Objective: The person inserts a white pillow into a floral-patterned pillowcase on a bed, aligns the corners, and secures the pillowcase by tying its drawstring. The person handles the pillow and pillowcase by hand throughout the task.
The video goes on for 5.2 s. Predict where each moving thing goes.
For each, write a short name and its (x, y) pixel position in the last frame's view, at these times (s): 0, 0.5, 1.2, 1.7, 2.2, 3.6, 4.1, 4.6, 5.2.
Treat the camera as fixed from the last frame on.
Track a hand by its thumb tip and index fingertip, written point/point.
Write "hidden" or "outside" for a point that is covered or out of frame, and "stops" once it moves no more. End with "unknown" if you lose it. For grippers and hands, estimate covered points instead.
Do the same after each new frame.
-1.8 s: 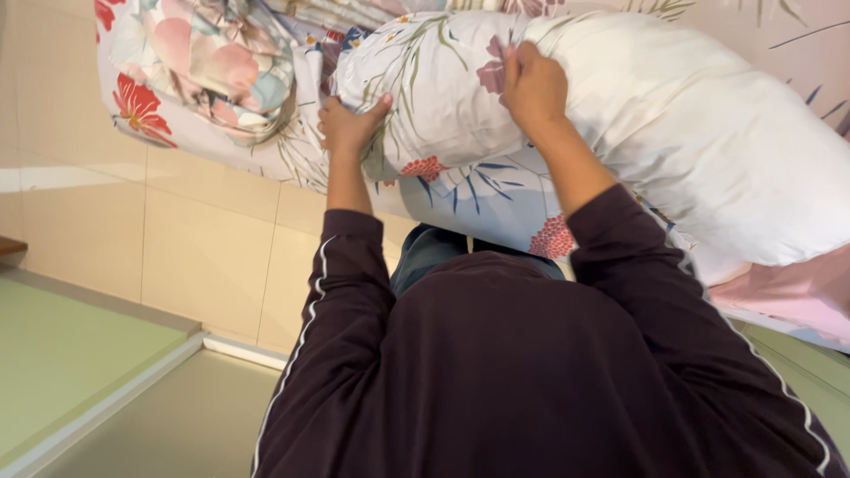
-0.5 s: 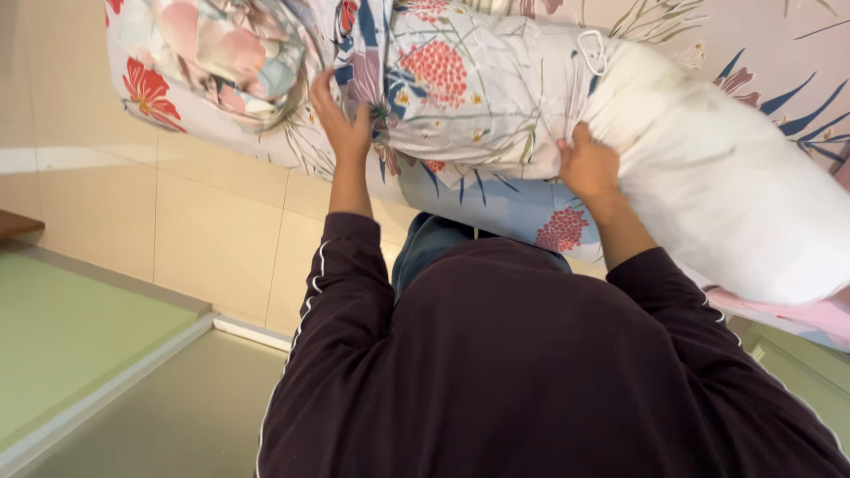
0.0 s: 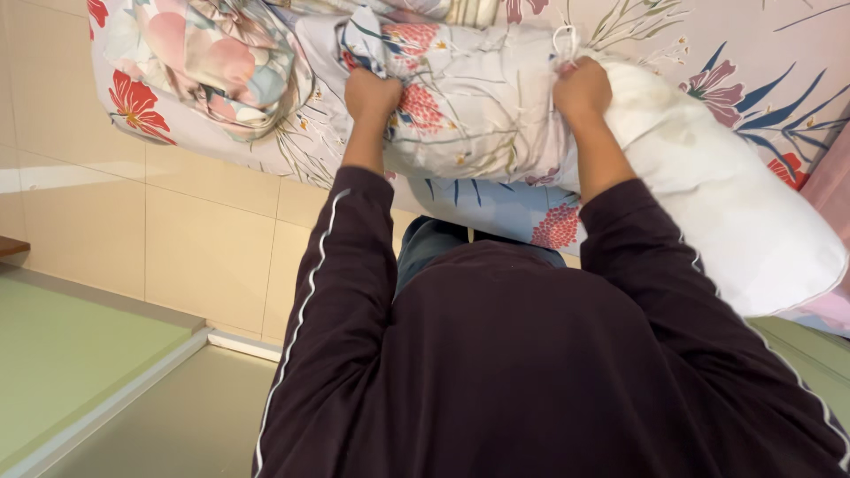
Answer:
white bolster pillow: (704, 179) (671, 146) (614, 89) (680, 82) (696, 93) (667, 113) (711, 107) (721, 119) (696, 171)
floral drawstring pillowcase: (471, 100) (437, 103) (378, 110) (429, 84) (446, 80) (428, 96) (476, 89) (471, 90) (473, 105)

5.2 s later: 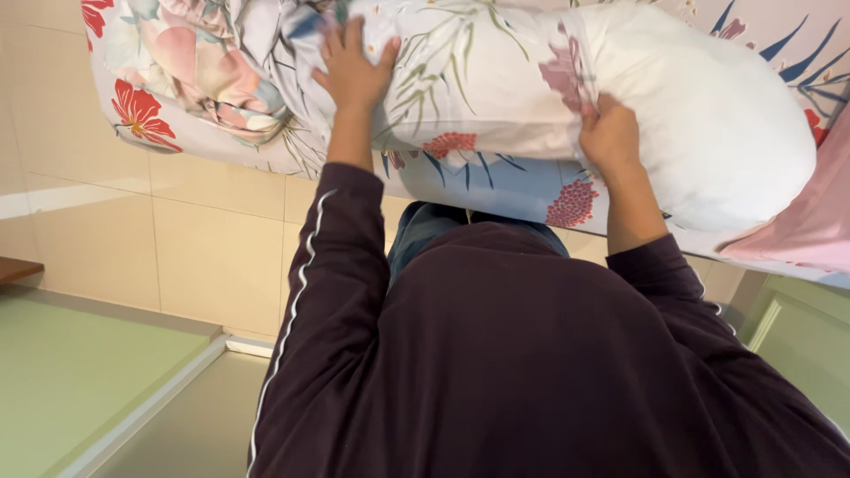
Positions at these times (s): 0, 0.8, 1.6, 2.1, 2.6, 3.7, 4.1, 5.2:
white bolster pillow: (704, 119) (696, 11) outside outside (560, 22) hidden hidden hidden
floral drawstring pillowcase: (458, 77) (462, 11) (420, 84) (401, 83) (387, 91) (354, 99) (325, 160) (331, 234)
left hand: (391, 40)/(356, 20) (372, 3)/(355, 11) (362, 127)/(326, 110) (272, 108)/(277, 113) (266, 172)/(270, 183) (294, 236)/(272, 214) (260, 239)/(254, 224) (312, 252)/(296, 256)

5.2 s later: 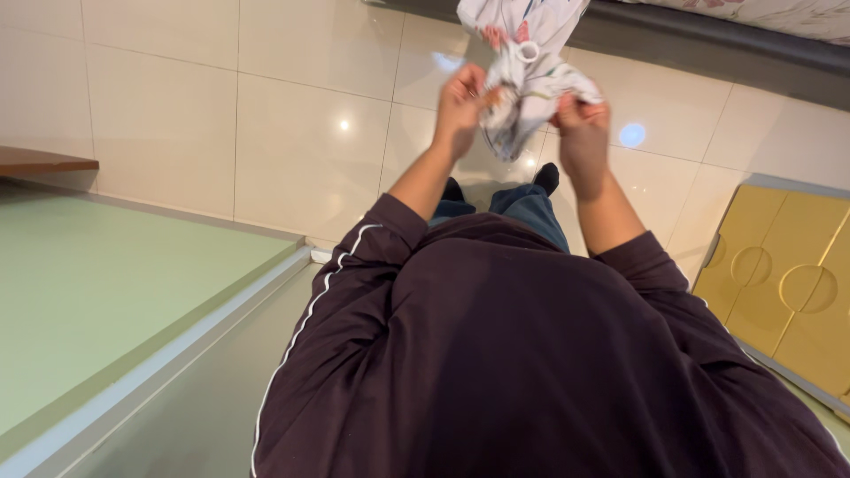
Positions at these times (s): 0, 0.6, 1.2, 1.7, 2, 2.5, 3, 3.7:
floral drawstring pillowcase: (529, 60) (528, 33) (567, 28) (543, 7) (544, 6) outside (518, 29) (577, 10)
left hand: (499, 85)/(480, 90) (490, 66)/(476, 51) (525, 85)/(515, 45) (505, 16)/(500, 3) (475, 32)/(468, 10) (469, 55)/(463, 22) outside (534, 47)/(548, 30)
right hand: (565, 97)/(559, 88) (556, 59)/(562, 37) (597, 8)/(601, 5) (558, 38)/(560, 11) (591, 20)/outside outside (544, 51)/(558, 23) outside

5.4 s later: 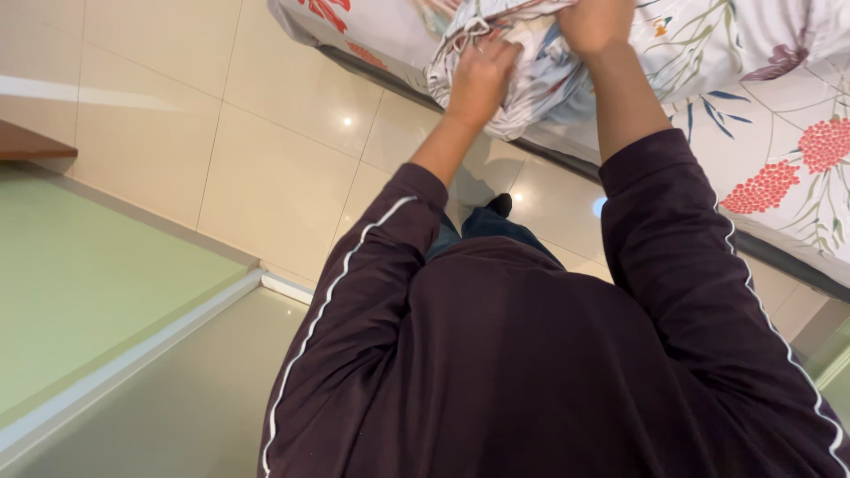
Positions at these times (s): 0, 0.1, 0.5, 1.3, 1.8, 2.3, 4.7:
white bolster pillow: hidden hidden (836, 20) outside outside (824, 4) outside
floral drawstring pillowcase: (637, 46) (630, 46) (577, 46) (550, 39) (587, 33) (618, 31) (544, 4)
left hand: (506, 67)/(509, 41) (513, 78)/(507, 39) (484, 64)/(487, 59) (477, 61)/(468, 61) (482, 72)/(484, 63) (481, 37)/(469, 27) (438, 17)/(427, 21)

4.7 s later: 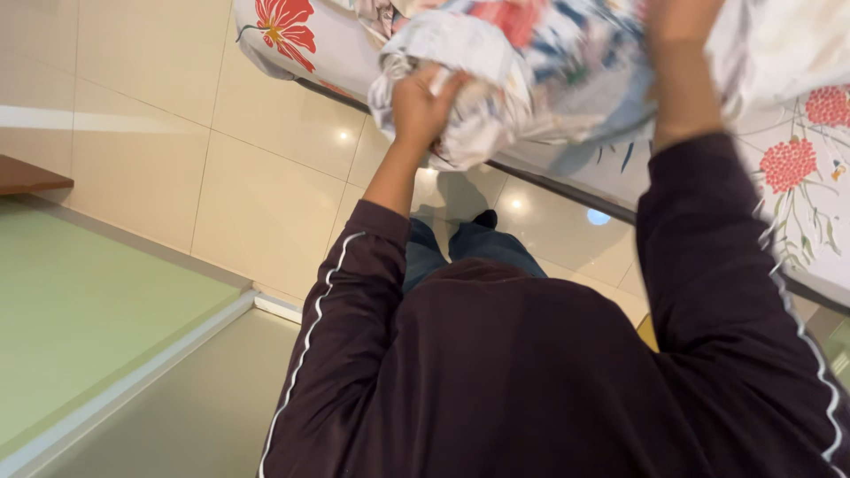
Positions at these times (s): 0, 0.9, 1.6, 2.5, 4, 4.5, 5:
white bolster pillow: (790, 46) (801, 91) (789, 80) (493, 180) (479, 144) (466, 134) (480, 177)
floral drawstring pillowcase: (564, 66) (592, 88) (588, 95) (589, 100) (574, 124) (569, 134) (574, 158)
left hand: (465, 79)/(452, 80) (461, 30)/(433, 43) (437, 77)/(425, 78) (496, 158)/(480, 154) (457, 113)/(460, 103) (458, 158)/(462, 146) (439, 167)/(437, 150)
right hand: (639, 6)/(660, 0) (687, 95)/(704, 94) (735, 75)/(753, 78) (567, 22)/outside unknown

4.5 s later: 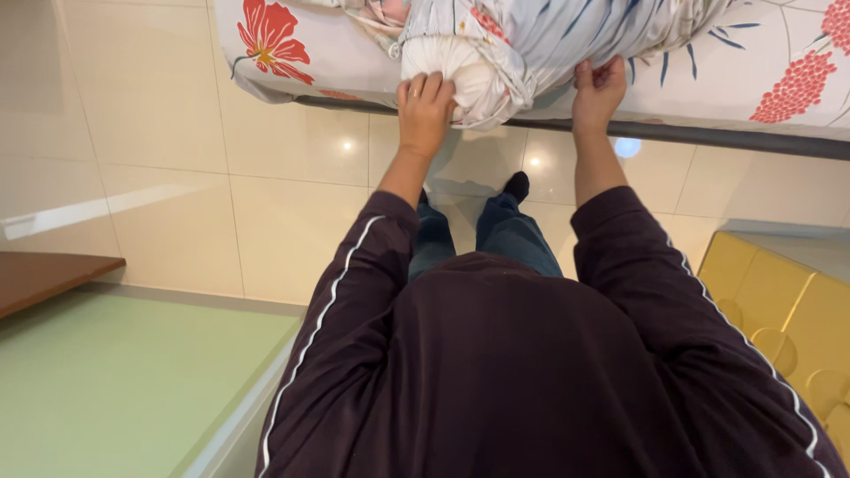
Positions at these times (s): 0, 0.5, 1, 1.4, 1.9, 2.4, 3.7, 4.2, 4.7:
white bolster pillow: (458, 77) (484, 113) (490, 122) (505, 107) hidden hidden hidden outside outside
floral drawstring pillowcase: (564, 40) (575, 60) (555, 85) (543, 88) (547, 89) (521, 73) outside outside outside
left hand: (457, 101)/(456, 86) (439, 112)/(431, 96) (452, 91)/(445, 75) (458, 112)/(450, 106) (478, 142)/(487, 104) (463, 77)/(460, 82) (431, 0)/outside (445, 32)/outside outside
right hand: (585, 62)/(600, 67) (653, 69)/(664, 69) (541, 148)/(557, 149) (512, 143)/(526, 133) (485, 137)/(489, 143) (673, 130)/(666, 155) outside outside outside

